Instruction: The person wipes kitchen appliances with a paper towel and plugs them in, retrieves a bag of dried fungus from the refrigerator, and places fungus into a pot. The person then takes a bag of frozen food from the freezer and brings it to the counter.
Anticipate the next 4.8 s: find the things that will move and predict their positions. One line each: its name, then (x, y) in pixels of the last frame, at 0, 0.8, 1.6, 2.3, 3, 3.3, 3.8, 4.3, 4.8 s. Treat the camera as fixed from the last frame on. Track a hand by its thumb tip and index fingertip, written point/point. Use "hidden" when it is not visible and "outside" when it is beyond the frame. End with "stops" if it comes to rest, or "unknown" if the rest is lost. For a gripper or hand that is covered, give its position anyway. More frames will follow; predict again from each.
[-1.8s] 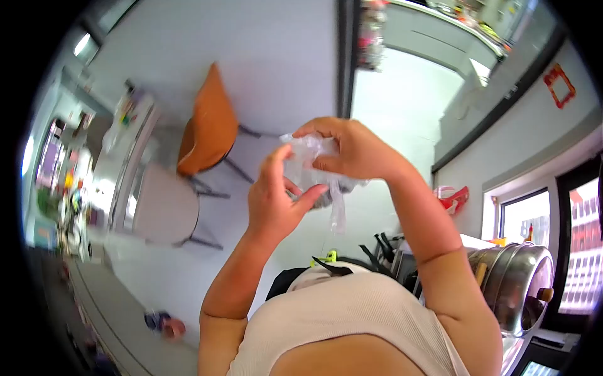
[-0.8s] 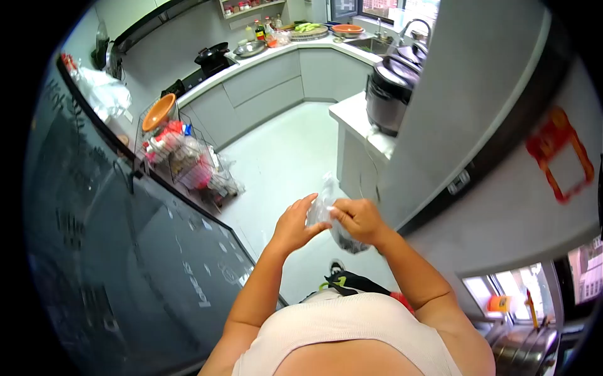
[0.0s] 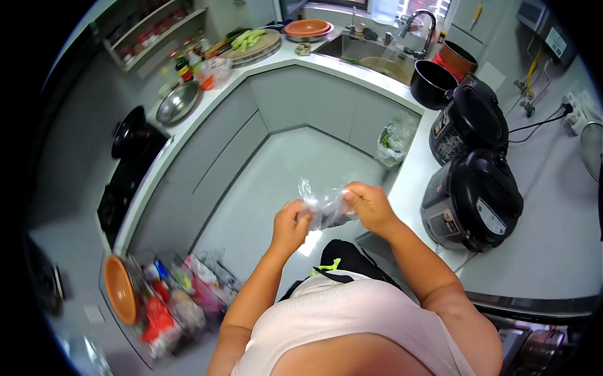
clear plastic bag of dried black fungus: (327, 209) (280, 38) (278, 15) (295, 28) (291, 30) (303, 11) (337, 21) (402, 60) (416, 82)
handful of dried black fungus: hidden hidden hidden hidden hidden hidden (338, 32) (388, 66) (399, 91)
left hand: (309, 210)/(309, 208) (255, 22)/(256, 26) (262, 19)/(266, 20) (268, 27)/(270, 17) (274, 21)/(278, 10) (286, 3)/outside (324, 3)/outside (383, 33)/(403, 27) (397, 51)/(420, 51)
right hand: (348, 189)/(346, 196) (303, 43)/(304, 43) (284, 12)/(284, 12) (284, 48)/(283, 48) (283, 44)/(283, 44) (292, 20)/(288, 22) (341, 25)/(337, 26) (393, 60)/(388, 58) (403, 84)/(398, 83)

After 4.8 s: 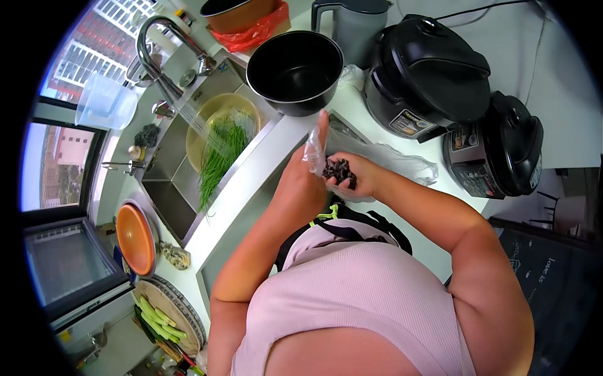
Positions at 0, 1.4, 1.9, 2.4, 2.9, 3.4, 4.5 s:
clear plastic bag of dried black fungus: (382, 164) (295, 174) (306, 143) (309, 172) (301, 196) (307, 171) (299, 158)
handful of dried black fungus: (339, 172) (291, 75) stops
left hand: (305, 179)/(326, 120) (242, 212)/(243, 145) (257, 178)/(258, 115) (304, 200)/(319, 133) (309, 215)/(324, 151) (265, 202)/(256, 138) (261, 214)/(242, 149)
right hand: (329, 160)/(325, 168) (293, 35)/(305, 45) (298, 100)/(299, 113) (306, 193)/(298, 189) (294, 206)/(284, 201) (286, 201)/(274, 197) (288, 32)/(302, 42)

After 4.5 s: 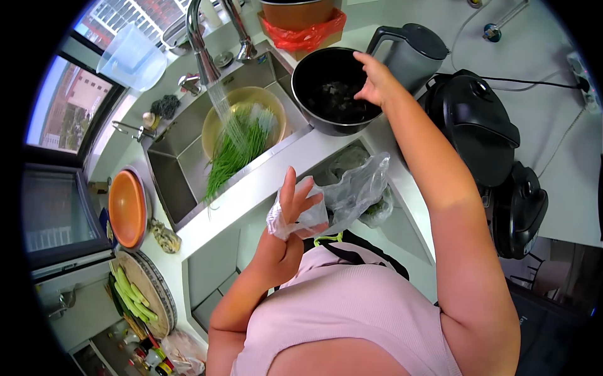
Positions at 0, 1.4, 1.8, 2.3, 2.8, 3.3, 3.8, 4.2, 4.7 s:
clear plastic bag of dried black fungus: (347, 196) (296, 347) outside outside outside (349, 307) (330, 255) (407, 264) (475, 356)
left hand: (291, 239)/(292, 171) outside (357, 375)/(358, 373) outside outside (333, 265)/(338, 265) (254, 47)/(250, 47) (308, 134)/(314, 127) (470, 345)/(479, 344)
right hand: (353, 52)/(359, 65) (300, 356)/(311, 336) (370, 373)/(359, 362) outside outside (402, 332)/(406, 317) (381, 289)/(378, 278) (450, 307)/(440, 291) (466, 361)/(482, 348)

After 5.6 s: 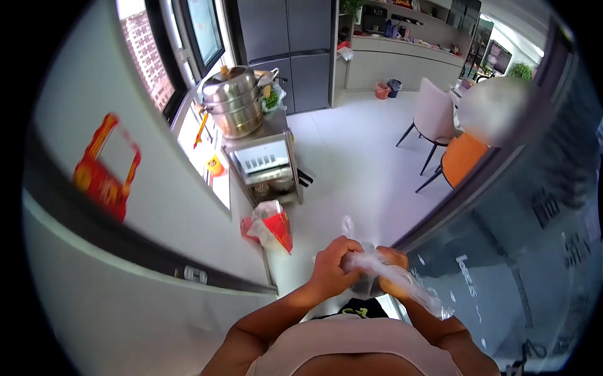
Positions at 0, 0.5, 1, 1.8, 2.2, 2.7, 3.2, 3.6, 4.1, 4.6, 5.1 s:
clear plastic bag of dried black fungus: (369, 269) (355, 89) (326, 50) (289, 49) (288, 34) outside outside outside outside hidden hidden
dark gray upper right refrigerator door: (309, 24) (309, 24) (309, 24) (311, 8) (319, 10) (341, 2) (346, 3) (345, 5) (344, 4) (346, 12) (310, 24)
left hand: (363, 268)/(361, 249) (351, 96)/(351, 77) (318, 51)/(317, 49) (294, 50)/(292, 50) (285, 35)/(283, 35) outside outside outside outside outside (286, 46)/(285, 46)
right hand: (368, 266)/(372, 262) (353, 90)/(350, 87) (328, 43)/(321, 47) (302, 44)/(297, 49) (314, 49)/(312, 56) (340, 30)/(347, 30) (349, 36)/(357, 34) (349, 36)/(358, 36) (349, 37)/(358, 37) (338, 34)/(344, 32) (297, 39)/(294, 35)

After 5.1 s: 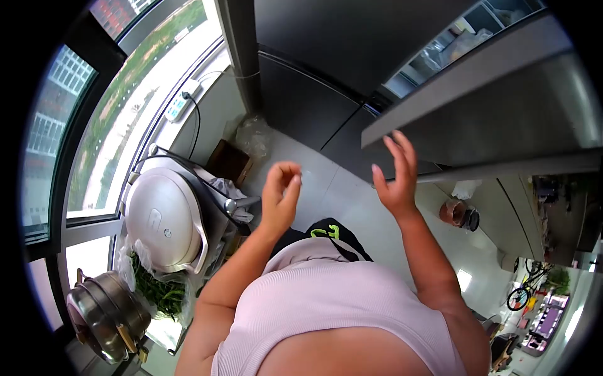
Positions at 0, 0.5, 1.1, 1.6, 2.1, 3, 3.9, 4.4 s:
dark gray upper right refrigerator door: (490, 113) (460, 107) (460, 107) (460, 107) hidden hidden hidden hidden
dark gray lower left freezer door: (306, 103) (300, 98) (265, 109) (246, 127) (241, 136) (234, 144) (232, 135) (232, 135)
clear plastic freezer drawer: hidden hidden (290, 97) (297, 112) (300, 111) (295, 121) (298, 127) (298, 127)
crumpled translucent plastic bag: hidden hidden hidden hidden hidden (293, 112) (298, 114) (304, 120)
left hand: (298, 179)/(298, 171) (311, 194)/(311, 189) (273, 136)/(246, 122) (240, 126)/(223, 113) (232, 133)/(219, 122) (235, 131)/(217, 124) (302, 131)/(295, 125) (288, 120)/(287, 119)
right hand: (378, 166)/(388, 141) (338, 107)/(347, 88) (316, 137)/(313, 134) (313, 123)/(316, 113) (314, 121)/(317, 115) (302, 131)/(300, 125) (309, 134)/(307, 126) (323, 121)/(324, 112)

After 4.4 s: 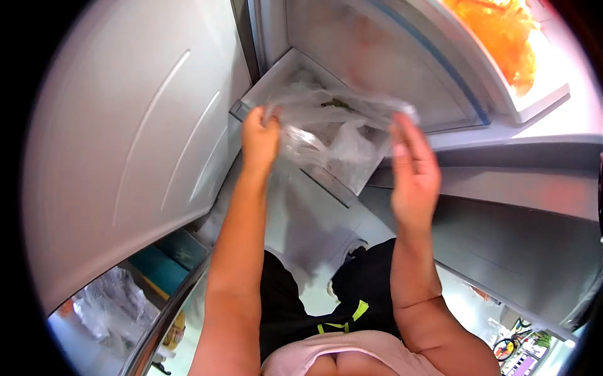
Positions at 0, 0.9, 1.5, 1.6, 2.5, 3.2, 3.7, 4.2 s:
crumpled translucent plastic bag: (325, 122) (314, 108) (307, 100) (311, 91) (289, 78) (294, 79) (291, 86) (291, 86)
white plastic bag of frozen food: hidden hidden hidden (322, 141) (325, 132) (331, 142) (328, 124) (360, 123)
left hand: (278, 112)/(276, 109) (321, 97)/(318, 78) (315, 72)/(299, 58) (306, 100)/(298, 85) (264, 84)/(256, 66) (276, 109)/(272, 100) (259, 160)/(327, 116) (366, 188)/(302, 110)
right hand: (396, 150)/(406, 116) (321, 124)/(331, 81) (328, 110)/(334, 101) (330, 111)/(335, 103) (349, 123)/(352, 115) (364, 122)/(364, 109) (440, 132)/(452, 120) (430, 118)/(408, 91)

